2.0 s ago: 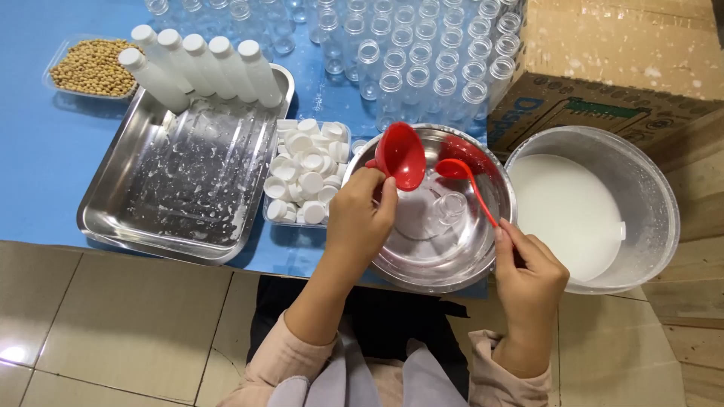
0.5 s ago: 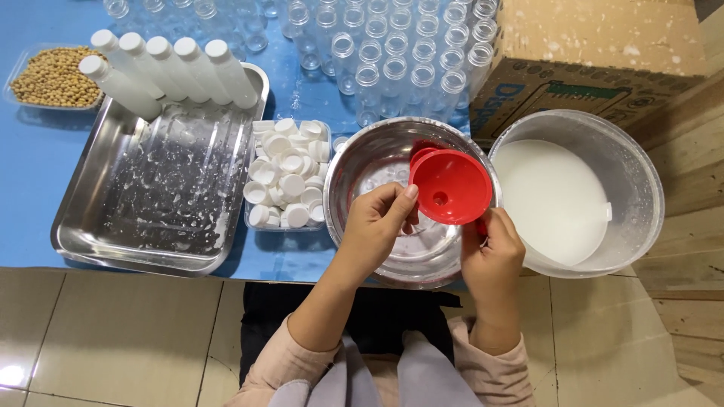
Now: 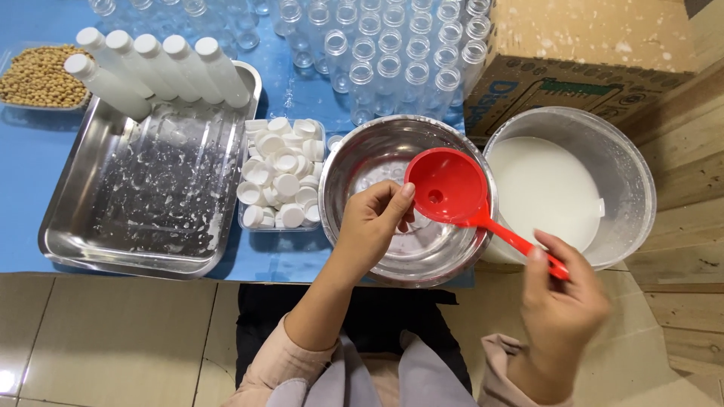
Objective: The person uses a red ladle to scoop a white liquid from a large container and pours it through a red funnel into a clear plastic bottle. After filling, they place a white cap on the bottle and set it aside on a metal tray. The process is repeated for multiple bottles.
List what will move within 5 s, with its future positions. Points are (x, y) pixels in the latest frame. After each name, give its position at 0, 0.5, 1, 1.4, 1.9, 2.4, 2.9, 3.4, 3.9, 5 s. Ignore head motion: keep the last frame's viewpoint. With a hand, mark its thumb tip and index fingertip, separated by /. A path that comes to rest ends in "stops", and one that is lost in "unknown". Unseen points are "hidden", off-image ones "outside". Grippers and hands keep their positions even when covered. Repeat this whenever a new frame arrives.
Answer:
red plastic funnel: (446, 185) (442, 168) (434, 150) (432, 148) (433, 146) (427, 149) stops
red plastic ladle: (498, 231) (456, 245) (440, 231) (537, 240) (609, 210) (552, 152) (540, 224) (516, 166) (594, 187) (575, 196)
left hand: (411, 190)/(412, 214) (411, 170)/(408, 199) (402, 148)/(398, 178) (398, 140)/(392, 169) (401, 132)/(391, 159) (394, 136)/(387, 164) (392, 135)/(395, 161) (394, 135)/(395, 163) stops
right hand: (538, 249)/(539, 238) (496, 255)/(491, 248) (462, 239)/(455, 233) (593, 259)/(585, 254) (639, 195)/(631, 210) (556, 154)/(550, 148) (546, 228)/(537, 220) (525, 171)/(518, 160) (588, 183)/(587, 187) (575, 192)/(578, 196)

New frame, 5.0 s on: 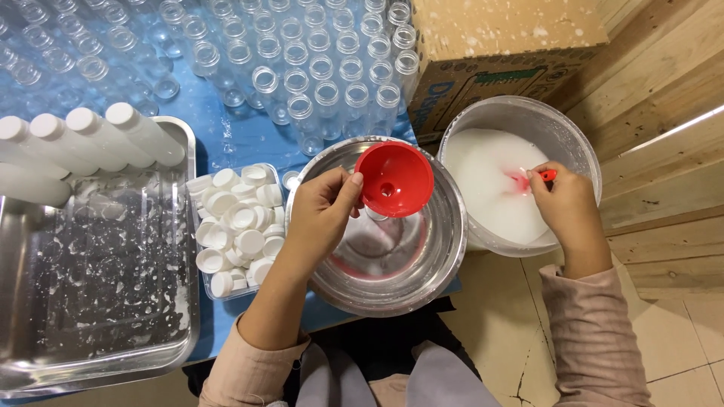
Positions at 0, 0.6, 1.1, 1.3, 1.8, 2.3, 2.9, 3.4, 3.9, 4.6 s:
red plastic ladle: (533, 177) (517, 159) (524, 184) (538, 171) (537, 173) (555, 180) (484, 200) (439, 212) (541, 188) (520, 187)
right hand: (532, 175)/(535, 177) (520, 162)/(515, 154) (551, 180)/(542, 179) (562, 167)/(553, 167) (554, 168)/(547, 170) (595, 175)/(583, 181) (526, 212)/(530, 204) (468, 254)/(462, 240) (556, 193)/(555, 187) (539, 186)/(534, 184)

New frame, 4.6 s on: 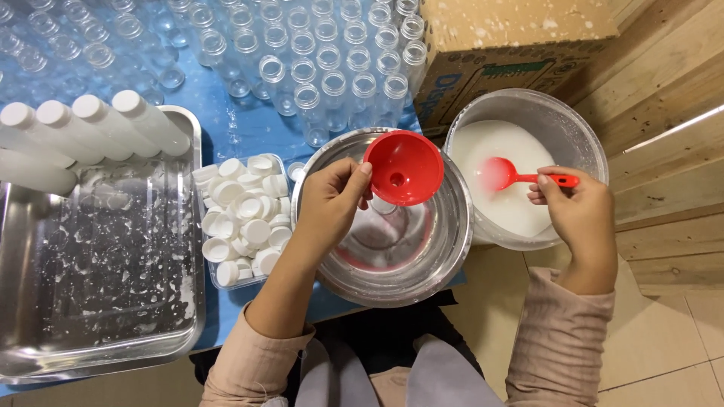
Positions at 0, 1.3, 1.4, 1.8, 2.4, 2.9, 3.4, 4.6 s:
red plastic ladle: (525, 177) (567, 174) (559, 175) (460, 184) (436, 198) (500, 198) (543, 169) (538, 168)
right hand: (545, 177)/(539, 175) (626, 172)/(609, 178) (625, 172)/(607, 179) (503, 181)/(492, 185) (450, 233)/(451, 212) (538, 269)/(523, 253) (562, 160)/(554, 166) (597, 164)/(583, 167)

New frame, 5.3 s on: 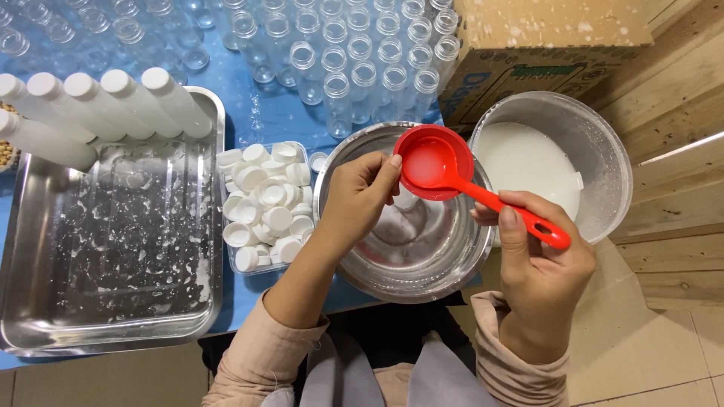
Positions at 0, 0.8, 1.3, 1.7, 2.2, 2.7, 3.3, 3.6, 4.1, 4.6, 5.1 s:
red plastic ladle: (477, 194) (470, 204) (575, 180) (561, 172) (584, 177) (552, 174) (470, 195) (463, 201) (572, 199) (544, 168) (540, 178)
right hand: (506, 208)/(503, 196) (487, 248)/(484, 237) (592, 188)/(590, 181) (572, 172)/(568, 168) (612, 176)/(603, 174) (619, 180)/(595, 174) (487, 229)/(489, 209) (474, 253)/(480, 225) (613, 244)/(604, 224) (561, 162)/(557, 165) (545, 173)/(541, 174)

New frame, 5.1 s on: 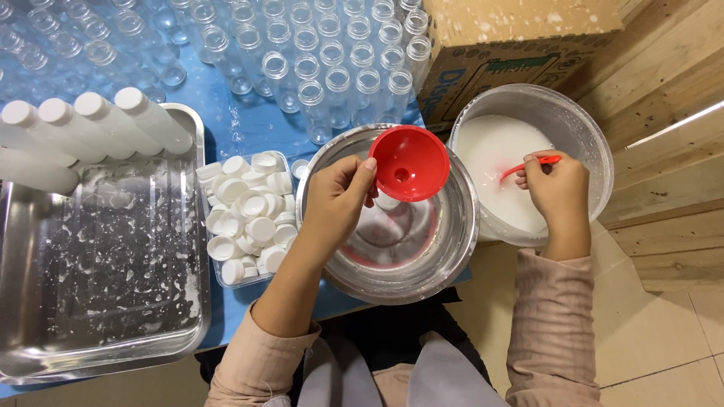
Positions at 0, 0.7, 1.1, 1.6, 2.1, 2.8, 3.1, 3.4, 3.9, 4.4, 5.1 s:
red plastic ladle: (523, 167) (527, 158) (548, 162) (558, 158) (451, 186) (438, 205) (519, 197) (553, 168) (538, 162) (578, 167) (455, 182)
right hand: (527, 163)/(523, 164) (543, 151)/(539, 152) (579, 153)/(568, 155) (631, 152)/(605, 155) (480, 194)/(479, 185) (455, 249)/(452, 231) (535, 253)/(540, 234) (567, 178)/(565, 171) (548, 163)/(544, 157) (620, 168)/(605, 169) (485, 191)/(482, 182)

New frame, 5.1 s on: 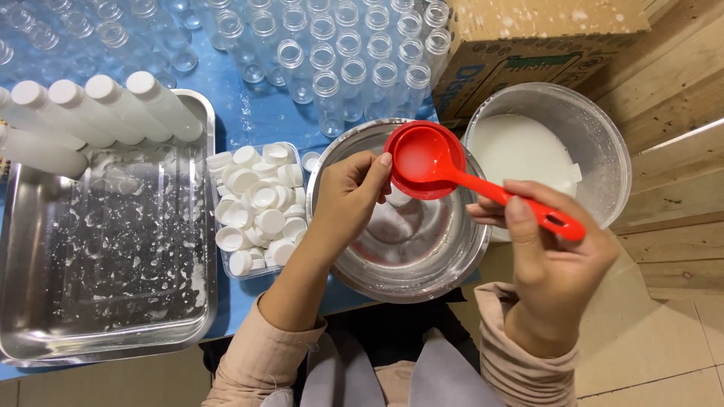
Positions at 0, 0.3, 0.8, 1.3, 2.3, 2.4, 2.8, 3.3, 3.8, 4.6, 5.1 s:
red plastic ladle: (478, 185) (471, 190) (468, 202) (560, 174) (589, 169) (593, 169) (522, 178) (470, 194) (468, 202) (544, 161) (556, 165)
right hand: (511, 196)/(506, 186) (490, 221)/(494, 202) (478, 243)/(476, 230) (574, 179)/(573, 174) (632, 177)/(621, 174) (638, 176)/(626, 175) (567, 191)/(558, 184) (486, 227)/(491, 208) (487, 253)/(486, 234) (555, 163)/(553, 156) (585, 164)/(582, 162)

